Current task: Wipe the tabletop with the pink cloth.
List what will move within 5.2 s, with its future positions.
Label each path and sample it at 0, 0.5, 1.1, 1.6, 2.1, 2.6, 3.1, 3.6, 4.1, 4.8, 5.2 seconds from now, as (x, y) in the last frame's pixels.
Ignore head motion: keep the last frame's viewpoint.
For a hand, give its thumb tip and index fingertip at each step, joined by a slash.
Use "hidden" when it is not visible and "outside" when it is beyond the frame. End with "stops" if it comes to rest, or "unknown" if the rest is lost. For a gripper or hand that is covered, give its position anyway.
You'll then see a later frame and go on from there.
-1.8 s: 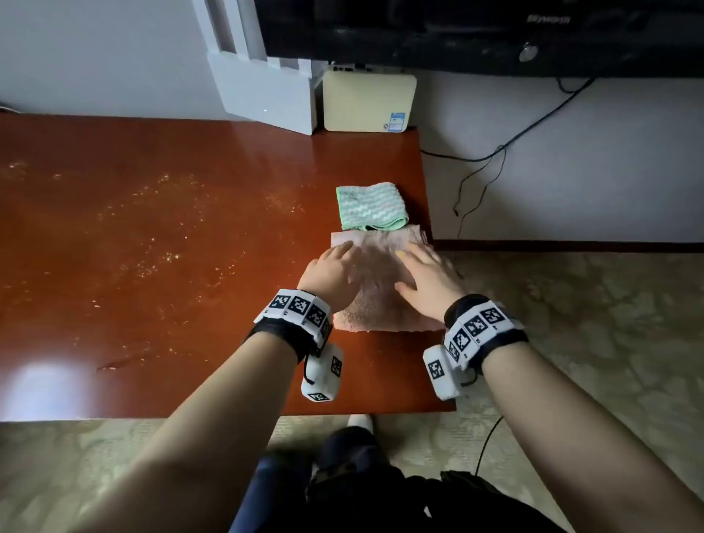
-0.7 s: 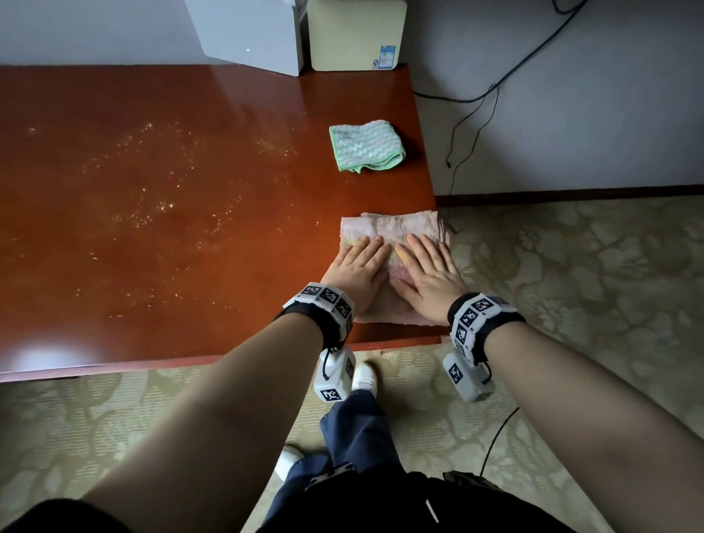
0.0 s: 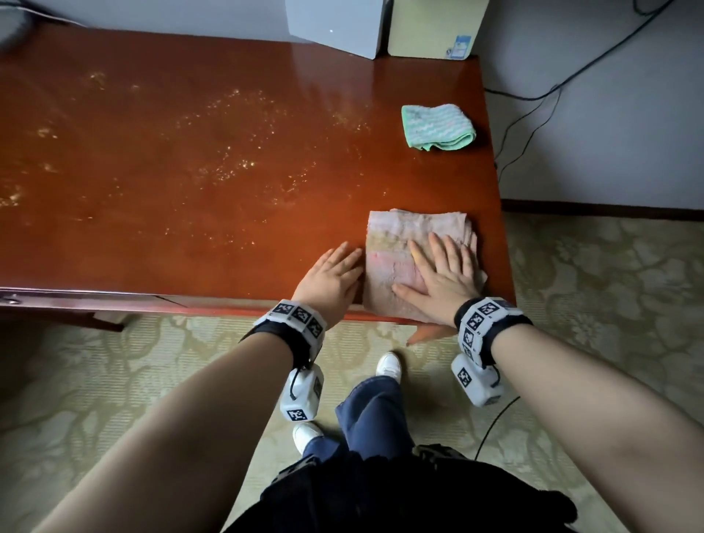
pink cloth: (419, 265) (367, 259) (389, 233) (405, 174) (382, 214) (291, 262) (233, 242) (315, 229) (354, 169) (351, 103) (356, 79)
left hand: (359, 276)/(367, 254) (392, 267)/(391, 231) (430, 254)/(438, 224) (443, 191)/(447, 167) (421, 238)/(423, 209) (327, 285)/(336, 250) (283, 256)/(279, 220) (353, 249)/(364, 219) (389, 188)/(397, 161) (382, 122)/(389, 101) (391, 93)/(390, 76)
right hand: (392, 284)/(410, 239) (437, 250)/(445, 220) (452, 213)/(463, 189) (457, 188)/(456, 169) (448, 214)/(457, 194) (386, 253)/(412, 233) (380, 252)/(403, 229) (390, 237)/(403, 210) (414, 182)/(412, 162) (392, 148)/(402, 141) (390, 148)/(403, 143)

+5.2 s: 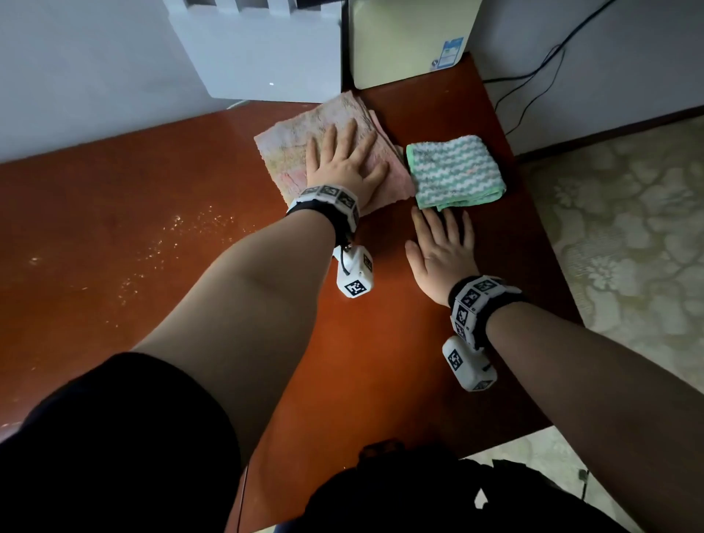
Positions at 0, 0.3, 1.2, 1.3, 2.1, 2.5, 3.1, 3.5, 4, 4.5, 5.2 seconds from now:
pink cloth: (333, 157) (326, 159) (299, 191) (308, 203) (338, 393) (334, 431) (250, 464) (251, 405) (232, 262) (207, 174) (146, 167)
left hand: (386, 164)/(373, 131) (374, 164)/(361, 131) (353, 203)/(343, 169) (361, 219)/(353, 182) (395, 402)/(380, 357) (385, 441)/(367, 393) (299, 484)/(297, 429) (292, 433)/(299, 380) (275, 276)/(274, 233) (250, 180)/(241, 145) (191, 158)/(163, 134)
right hand: (410, 243)/(415, 215) (410, 243)/(414, 214) (407, 252)/(413, 218) (407, 260)/(413, 226) (431, 349)/(432, 306) (411, 381)/(405, 339) (329, 394)/(328, 354) (326, 370)/(326, 331) (306, 242)/(301, 216) (285, 174)/(284, 154) (261, 189)/(266, 155)

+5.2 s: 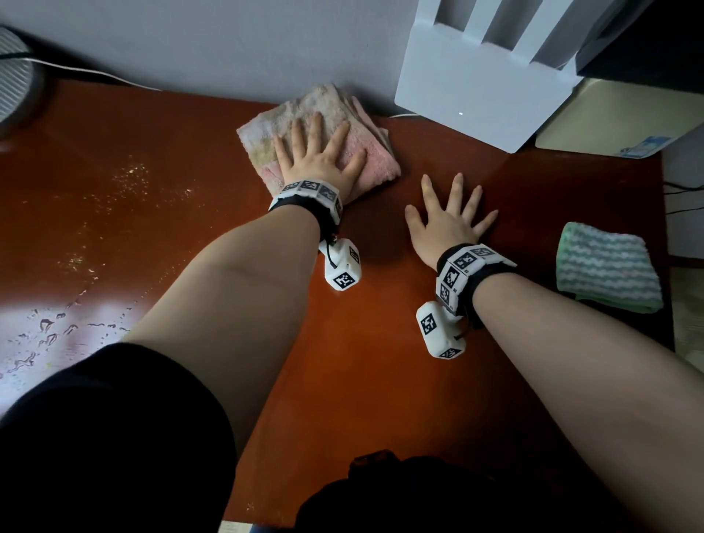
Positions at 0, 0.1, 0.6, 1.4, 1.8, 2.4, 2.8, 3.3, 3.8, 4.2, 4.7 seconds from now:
pink cloth: (318, 148) (302, 147) (305, 177) (274, 372) (240, 463) (207, 488) (214, 437) (237, 331) (246, 246) (247, 180) (242, 148)
left hand: (363, 156)/(344, 123) (349, 150)/(326, 119) (353, 190)/(336, 158) (317, 404)/(316, 352) (278, 502)/(284, 444) (238, 522)/(249, 466) (243, 468)/(258, 417) (266, 359)/(280, 315) (274, 270)/(289, 231) (271, 201)/(285, 167) (267, 164)/(273, 131)
right hand: (410, 208)/(425, 177) (407, 210)/(422, 179) (399, 227)/(410, 195) (364, 383)/(368, 347) (345, 460)/(356, 418) (330, 462)/(353, 421) (314, 420)/(350, 379) (318, 327)/(350, 288) (322, 250)/(347, 214) (327, 196)/(346, 172) (315, 180)/(331, 155)

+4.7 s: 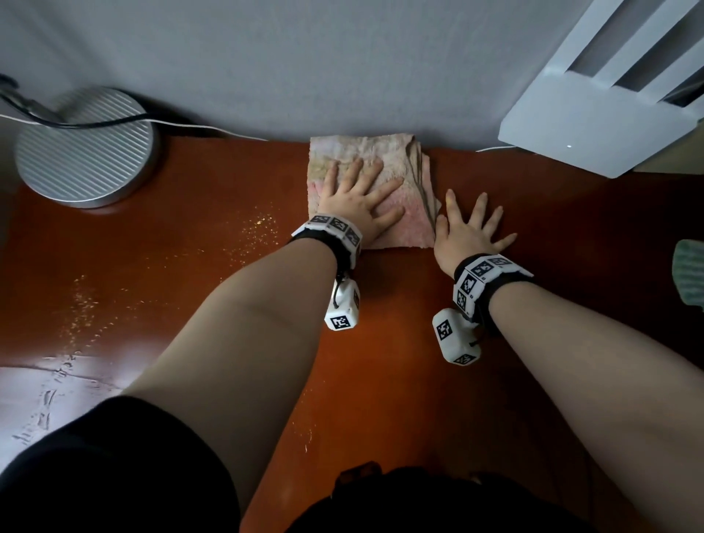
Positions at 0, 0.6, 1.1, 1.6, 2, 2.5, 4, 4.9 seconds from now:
pink cloth: (371, 192) (275, 174) (270, 184) (309, 259) (318, 329) (318, 452) (187, 508) (229, 254)
left hand: (402, 207)/(399, 175) (308, 180)/(294, 148) (315, 189)/(294, 159) (356, 272)/(336, 237) (366, 344)/(348, 303) (357, 482)/(354, 427) outside/(229, 480) (256, 275)/(261, 237)
right hand: (442, 218)/(449, 193) (414, 211)/(432, 187) (395, 217)/(417, 192) (397, 279)/(410, 243) (406, 331)/(417, 290) (407, 433)/(419, 388) (290, 462)/(318, 409) (308, 255)/(327, 226)

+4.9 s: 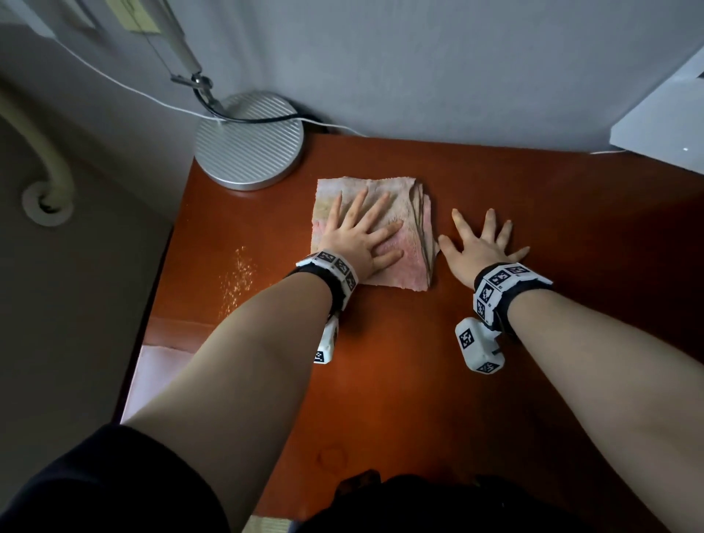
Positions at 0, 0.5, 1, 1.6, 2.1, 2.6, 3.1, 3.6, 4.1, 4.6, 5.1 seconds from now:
pink cloth: (373, 232) (362, 175) (352, 169) (328, 239) (330, 338) (312, 438) (248, 490) (237, 440) (256, 292) (244, 240) (203, 234)
left hand: (400, 251)/(399, 219) (397, 173)/(394, 138) (394, 165)/(369, 133) (372, 235)/(339, 198) (375, 360)/(364, 305) (341, 476)/(358, 424) (268, 532)/(296, 480) (255, 467)/(281, 420) (282, 299)/(291, 265) (270, 237)/(273, 209) (219, 224)/(208, 199)
right hand: (441, 237)/(453, 214) (438, 205)/(450, 183) (436, 204)/(450, 183) (417, 256)/(432, 230) (420, 342)/(430, 310) (399, 387)/(412, 353) (356, 420)/(368, 383) (349, 395)/(361, 360) (339, 299)/(346, 270) (323, 242)/(324, 217) (309, 229)/(312, 205)

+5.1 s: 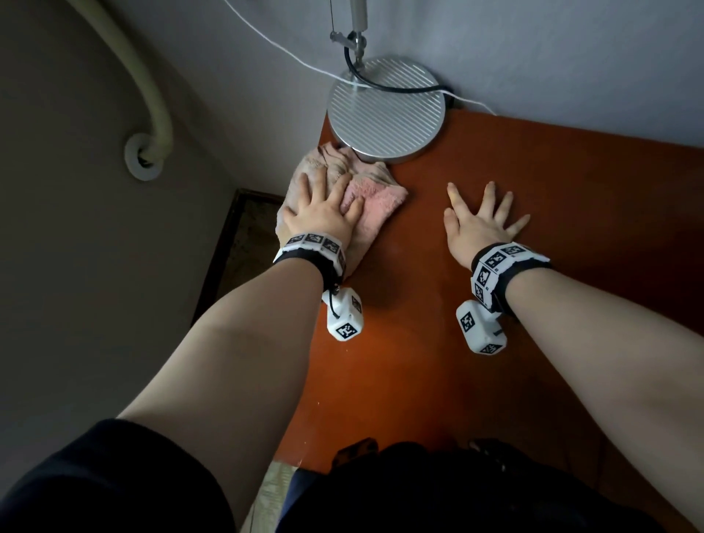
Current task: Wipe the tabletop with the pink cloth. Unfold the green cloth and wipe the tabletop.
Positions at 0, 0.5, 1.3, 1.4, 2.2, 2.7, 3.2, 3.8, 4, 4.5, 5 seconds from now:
pink cloth: (337, 207) (326, 265) (296, 420) (297, 420) (533, 456) outside outside outside outside outside outside
left hand: (358, 199)/(344, 171) (353, 266)/(337, 232) (325, 439)/(311, 391) (331, 440)/(318, 393) (602, 497)/(591, 442) outside outside outside outside outside outside
right hand: (449, 212)/(449, 187) (429, 270)/(433, 241) (399, 439)/(404, 397) (404, 446)/(409, 404) (650, 512)/(658, 466) outside outside outside outside outside outside

